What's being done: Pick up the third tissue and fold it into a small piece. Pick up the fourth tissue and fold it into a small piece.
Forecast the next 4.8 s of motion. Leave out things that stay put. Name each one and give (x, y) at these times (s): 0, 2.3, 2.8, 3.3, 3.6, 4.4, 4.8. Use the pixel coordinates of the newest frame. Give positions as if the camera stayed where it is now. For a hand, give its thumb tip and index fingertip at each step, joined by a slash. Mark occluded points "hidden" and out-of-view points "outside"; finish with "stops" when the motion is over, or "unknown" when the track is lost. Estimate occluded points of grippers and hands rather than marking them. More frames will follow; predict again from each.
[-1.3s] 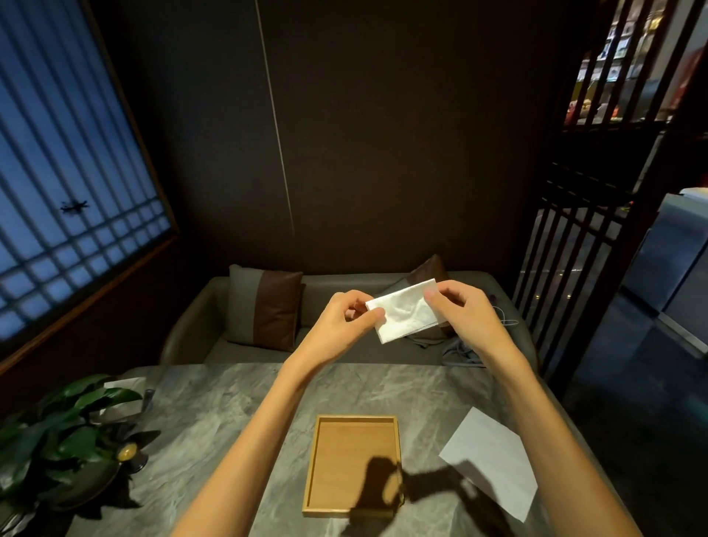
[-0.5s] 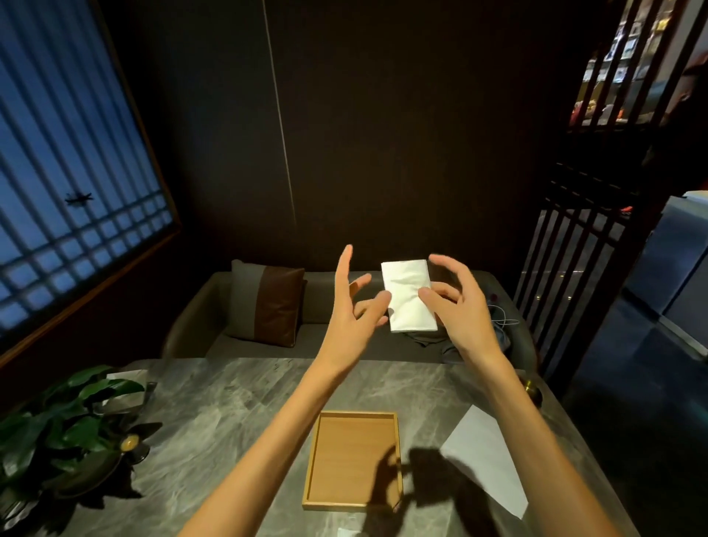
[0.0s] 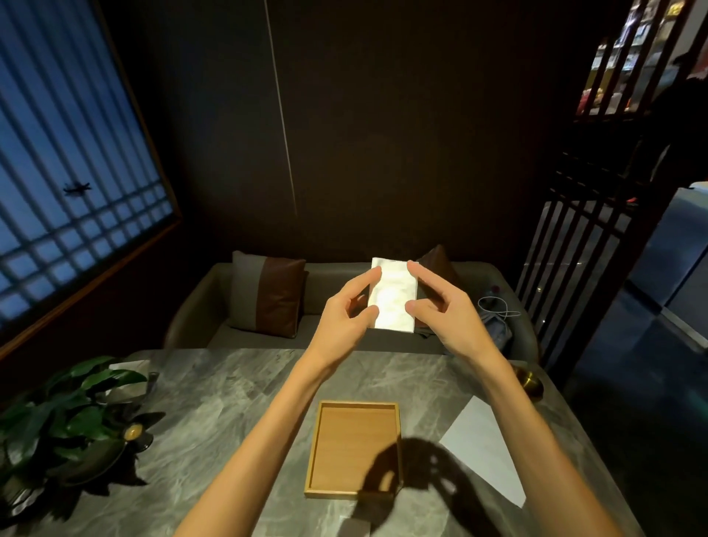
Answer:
white paper tissue: (393, 295) hidden hidden (380, 473) hidden hidden hidden
white paper tissue: (482, 448) (491, 441) (487, 451) (406, 382) (362, 312) (413, 329) (410, 311)
left hand: (375, 308)/(380, 269) (430, 438)/(433, 444) (450, 440)/(443, 443) (402, 357)/(411, 347) (332, 282)/(337, 269) (377, 299)/(370, 279) (366, 289)/(371, 270)
right hand: (405, 301)/(408, 261) (512, 468)/(515, 479) (513, 479)/(515, 485) (431, 410)/(452, 397) (389, 332)/(399, 310) (449, 304)/(452, 281) (456, 294)/(451, 275)

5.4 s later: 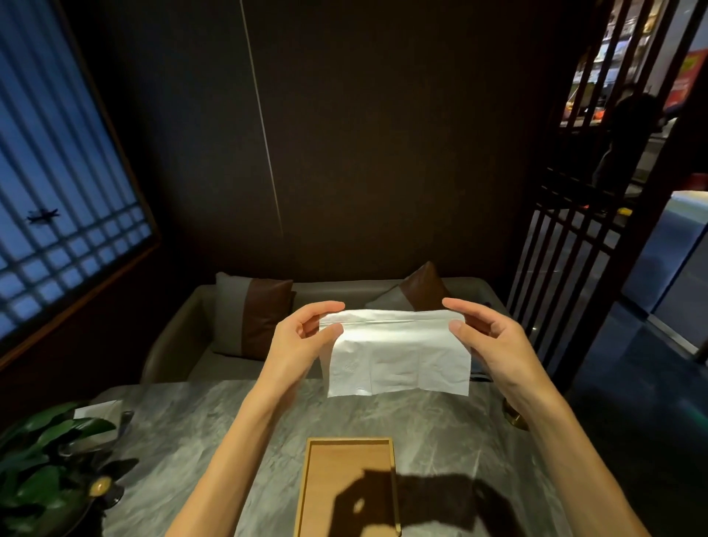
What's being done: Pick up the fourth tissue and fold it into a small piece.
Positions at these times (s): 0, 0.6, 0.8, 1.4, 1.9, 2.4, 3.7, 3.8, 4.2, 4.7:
white paper tissue: (397, 352) (401, 353) (397, 355) (378, 346) (388, 374) (394, 358) (383, 362) (387, 359) (392, 349) (391, 353)
left hand: (341, 322)/(342, 302) (334, 318)/(342, 318) (328, 315)/(338, 319) (316, 322)/(311, 313) (369, 329)/(379, 348) (360, 321)/(372, 337) (355, 329)/(357, 310) (361, 335)/(360, 311) (360, 332)/(360, 317) (361, 324)/(371, 327)
right hand: (451, 322)/(446, 300) (456, 318)/(452, 309) (453, 318)/(448, 311) (426, 306)/(423, 306) (410, 289)/(412, 262) (413, 323)/(407, 323) (400, 342)/(393, 322) (402, 335)/(397, 316) (412, 334)/(403, 341) (415, 341)/(402, 344)

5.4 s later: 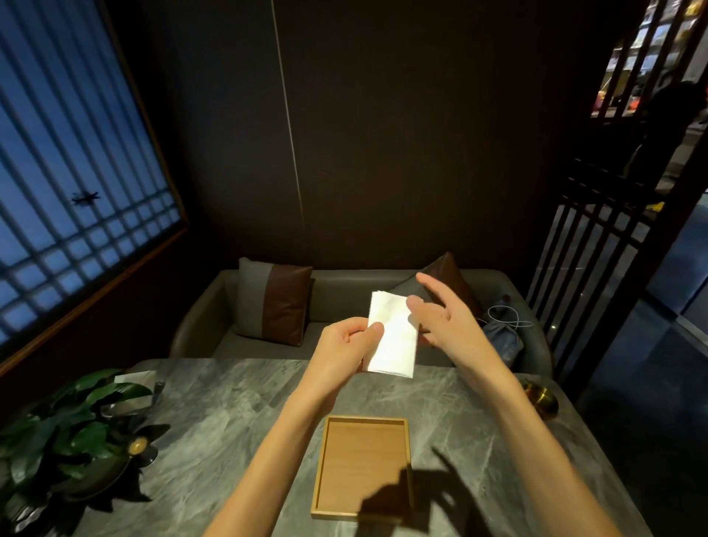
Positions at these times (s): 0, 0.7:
white paper tissue: (393, 333) (364, 424)
left hand: (382, 323)/(376, 354) (345, 407)/(355, 420)
right hand: (405, 301)/(413, 273) (379, 409)/(374, 402)

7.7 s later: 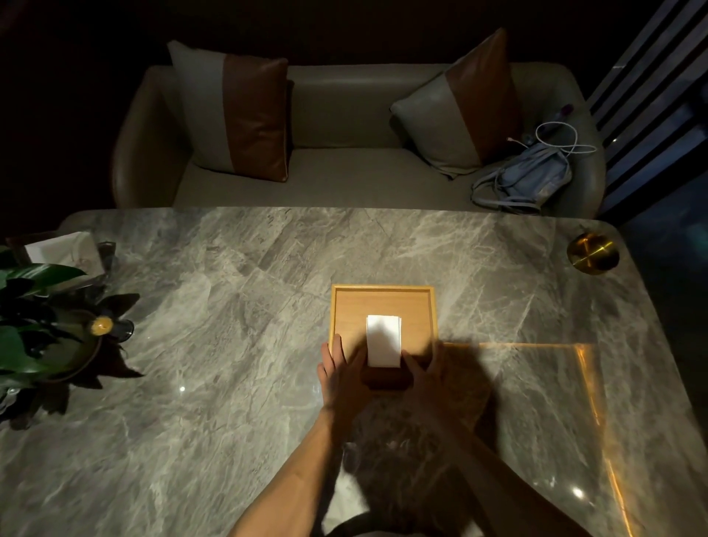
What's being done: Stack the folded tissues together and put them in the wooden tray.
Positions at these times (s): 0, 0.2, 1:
square wooden tray: (384, 335) (383, 336) (383, 360)
left hand: (364, 374)/(365, 342) (361, 371)/(359, 345) (299, 347)/(303, 337)

